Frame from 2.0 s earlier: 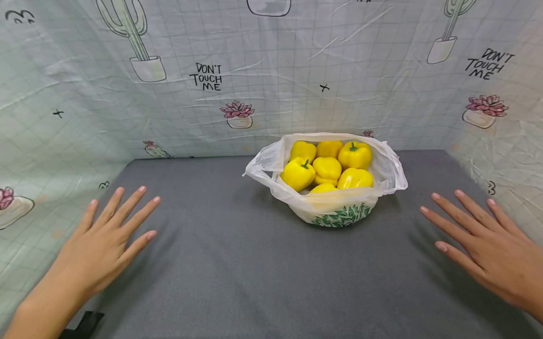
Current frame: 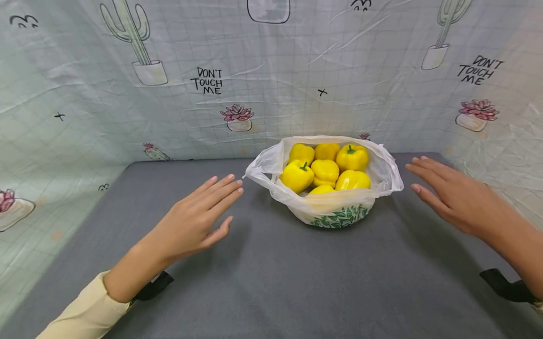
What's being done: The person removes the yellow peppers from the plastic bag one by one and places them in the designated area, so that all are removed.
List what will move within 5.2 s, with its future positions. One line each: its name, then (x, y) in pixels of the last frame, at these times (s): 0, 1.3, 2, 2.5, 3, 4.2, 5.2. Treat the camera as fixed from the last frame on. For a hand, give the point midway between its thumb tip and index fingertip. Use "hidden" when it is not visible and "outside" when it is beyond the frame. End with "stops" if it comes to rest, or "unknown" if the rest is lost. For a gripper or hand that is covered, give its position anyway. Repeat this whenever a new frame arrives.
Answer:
yellow bell pepper: (297, 176) (297, 176) (297, 176) (297, 176) (298, 179) (319, 154) (315, 160)
left hand: (235, 205) (302, 175) (314, 169) (307, 172) (299, 174) (319, 153) (318, 148)
right hand: (408, 180) (387, 162) (375, 168) (371, 171) (372, 172) (375, 171) (376, 170)

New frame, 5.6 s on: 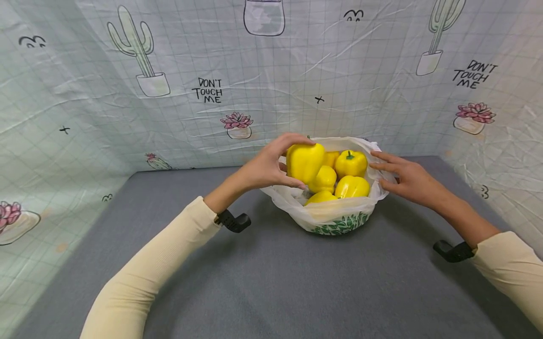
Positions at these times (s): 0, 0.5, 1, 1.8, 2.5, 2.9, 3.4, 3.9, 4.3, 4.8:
yellow bell pepper: (305, 163) (293, 162) (274, 167) (243, 168) (230, 171) (221, 173) (215, 175) (209, 178) (204, 177) (201, 177)
left hand: (309, 166) (297, 165) (276, 170) (243, 171) (230, 173) (221, 174) (215, 176) (206, 180) (203, 178) (201, 176)

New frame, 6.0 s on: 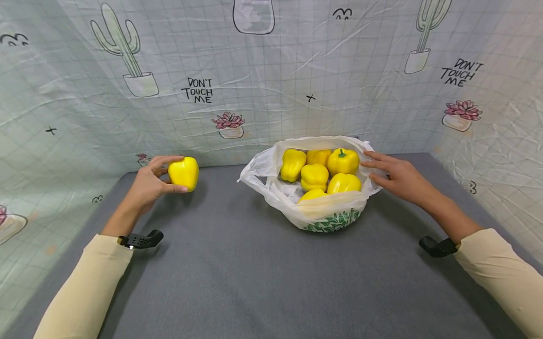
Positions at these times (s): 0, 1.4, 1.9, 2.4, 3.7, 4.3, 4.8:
yellow bell pepper: (184, 174) (171, 177) (174, 179) (174, 181) (172, 185) stops
left hand: (183, 173) (168, 174) (171, 176) (170, 177) (163, 155) (204, 147) (234, 148)

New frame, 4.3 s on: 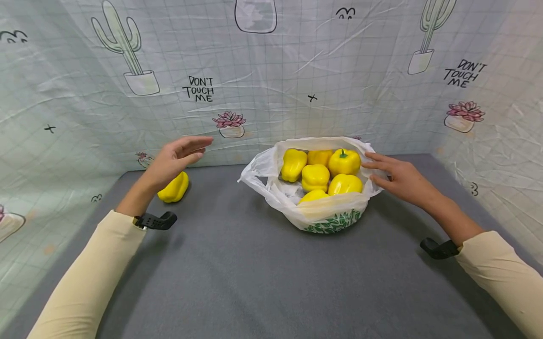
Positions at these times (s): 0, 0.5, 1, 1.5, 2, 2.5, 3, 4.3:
left hand: (204, 147) (235, 148) (264, 153) (289, 155) (305, 156) (313, 158) (315, 163) (326, 179)

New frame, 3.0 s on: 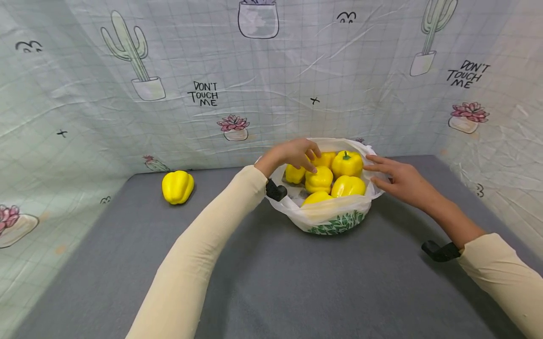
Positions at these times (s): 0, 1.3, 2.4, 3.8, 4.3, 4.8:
yellow bell pepper: (319, 180) (324, 182) (331, 171) (321, 167) (306, 169) (302, 168)
left hand: (318, 165) (329, 180) (337, 172) (326, 164) (310, 168) (306, 167)

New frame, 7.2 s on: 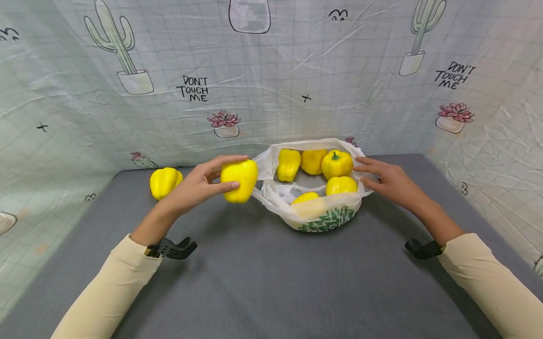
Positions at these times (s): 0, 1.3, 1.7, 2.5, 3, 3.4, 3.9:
yellow bell pepper: (239, 180) (206, 178) (202, 176) (198, 177) (194, 174) stops
left hand: (240, 172) (205, 169) (203, 173) (197, 176) (194, 174) stops

